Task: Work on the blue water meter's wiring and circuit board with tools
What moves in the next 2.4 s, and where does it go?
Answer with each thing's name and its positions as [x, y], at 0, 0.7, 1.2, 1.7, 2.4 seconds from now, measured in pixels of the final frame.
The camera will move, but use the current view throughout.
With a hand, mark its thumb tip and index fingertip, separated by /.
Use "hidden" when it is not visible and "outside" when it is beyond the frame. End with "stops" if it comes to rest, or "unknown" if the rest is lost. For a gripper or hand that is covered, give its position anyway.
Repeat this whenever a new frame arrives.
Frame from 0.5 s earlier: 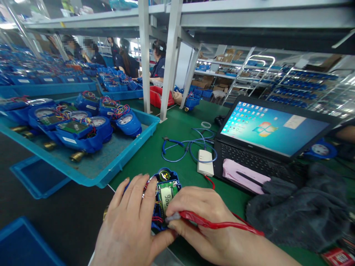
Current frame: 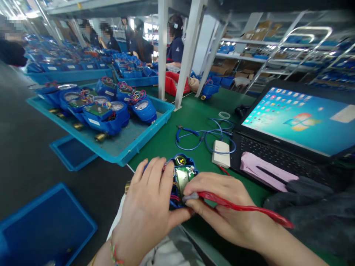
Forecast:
red cable with gray probe tip: [225, 202] [222, 204] [230, 179] [223, 192] [222, 202]
right hand: [189, 201]/[184, 203] [188, 200]/[183, 202] [191, 187]/[186, 183] [189, 193]/[186, 193] [189, 198]/[183, 198]

